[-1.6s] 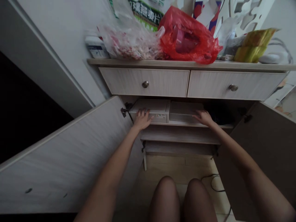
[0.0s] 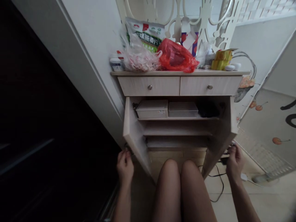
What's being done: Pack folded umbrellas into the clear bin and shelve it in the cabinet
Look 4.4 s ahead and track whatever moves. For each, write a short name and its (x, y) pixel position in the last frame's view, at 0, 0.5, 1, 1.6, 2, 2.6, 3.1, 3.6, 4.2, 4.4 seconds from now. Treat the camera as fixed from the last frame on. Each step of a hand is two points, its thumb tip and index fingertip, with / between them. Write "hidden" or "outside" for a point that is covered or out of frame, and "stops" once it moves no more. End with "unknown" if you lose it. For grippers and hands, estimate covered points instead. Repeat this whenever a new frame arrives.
left cabinet door: (136, 141) (153, 124) (154, 122) (154, 121) (154, 122) (155, 123) (155, 123) (155, 123) (154, 122) (154, 126)
right cabinet door: (221, 137) (204, 126) (202, 122) (201, 121) (202, 122) (203, 124) (203, 124) (203, 124) (202, 122) (205, 127)
left hand: (123, 154)/(125, 153) (172, 124)/(172, 126) (175, 117)/(175, 119) (176, 114)/(176, 116) (176, 114)/(177, 116) (165, 105)/(167, 118) (168, 102)/(171, 114) unknown
right hand: (240, 150)/(236, 143) (188, 121)/(187, 121) (183, 113)/(182, 113) (182, 110)/(182, 112) (182, 111)/(182, 111) (195, 104)/(194, 115) (194, 102)/(191, 113) (188, 105)/(188, 113) (183, 114)/(183, 116) (190, 124)/(189, 124)

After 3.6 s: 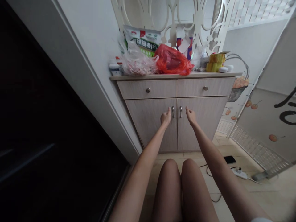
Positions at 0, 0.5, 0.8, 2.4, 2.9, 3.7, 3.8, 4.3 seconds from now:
left cabinet door: (154, 125) (153, 124) (153, 128) (110, 144) stops
right cabinet door: (200, 123) (199, 122) (202, 126) (243, 137) stops
clear plastic bin: (181, 110) (181, 110) (181, 110) (181, 110) (181, 111) (180, 151) (182, 155) (181, 155)
right hand: (186, 106)/(186, 114) (181, 115)/(181, 117) (188, 124)/(187, 124) (220, 127)/(219, 125) (192, 113)/(191, 112) (201, 160)/(199, 163) (201, 163)/(199, 167) (197, 136)/(197, 135)

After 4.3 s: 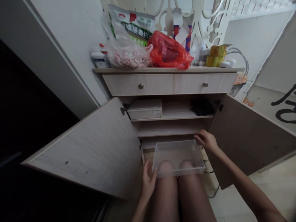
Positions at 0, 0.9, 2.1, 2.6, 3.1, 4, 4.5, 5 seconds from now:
navy plaid folded umbrella: (199, 107) (189, 118) (177, 150) stops
solid navy folded umbrella: hidden (202, 106) (202, 106) (203, 106) (195, 121) (175, 159) (178, 160) (178, 160)
left hand: (155, 168)/(152, 161) (156, 171)/(157, 168) stops
right hand: (196, 136)/(195, 135) (197, 122)/(197, 119) (188, 138)/(187, 135) (203, 112)/(203, 111) unknown

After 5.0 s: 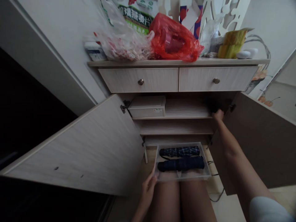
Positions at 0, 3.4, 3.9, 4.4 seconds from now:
clear plastic bin: (181, 162) (200, 159) (199, 152) (198, 145)
white box-shaped bin housing: (148, 107) (150, 122) (148, 136) (148, 140)
black patterned folded umbrella: (213, 107) (213, 196) stops
left hand: (156, 176)/(157, 171) (127, 124)/(132, 125) (120, 142)/(126, 142) (120, 148)/(126, 145)
right hand: (213, 114)/(215, 112) (220, 159)/(216, 158) unknown

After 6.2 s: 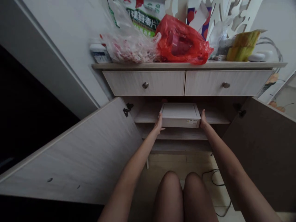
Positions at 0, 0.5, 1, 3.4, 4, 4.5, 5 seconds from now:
left cabinet door: (81, 162) (81, 162) (81, 162) (125, 153) (151, 132) (153, 128) (153, 126)
right cabinet door: (264, 154) (264, 154) (264, 154) (236, 149) (216, 132) (214, 128) (214, 126)
white box-shaped bin housing: (180, 115) (180, 111) (179, 107) (182, 108) hidden hidden hidden
left hand: (160, 114)/(161, 115) (165, 118)/(165, 119) (166, 111)/(167, 112) (110, 179)/(112, 172) (174, 133)/(175, 132) (179, 122)/(179, 122) (179, 118)/(179, 119)
right hand: (206, 108)/(196, 112) (194, 116)/(195, 117) (192, 109)/(194, 112) (263, 179)/(258, 171) (197, 131)/(196, 131) (189, 119)/(189, 120) (188, 115)/(188, 117)

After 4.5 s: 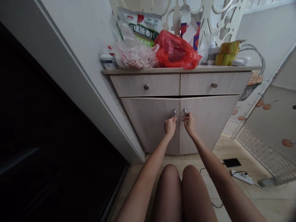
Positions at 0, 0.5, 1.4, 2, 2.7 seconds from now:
left hand: (176, 119)/(176, 119) (176, 115)/(176, 116) (160, 127)/(161, 118) (175, 128)/(174, 122) (176, 115)/(176, 115)
right hand: (185, 116)/(185, 117) (184, 113)/(184, 114) (194, 129)/(194, 117) (190, 124)/(189, 118) (184, 112)/(183, 113)

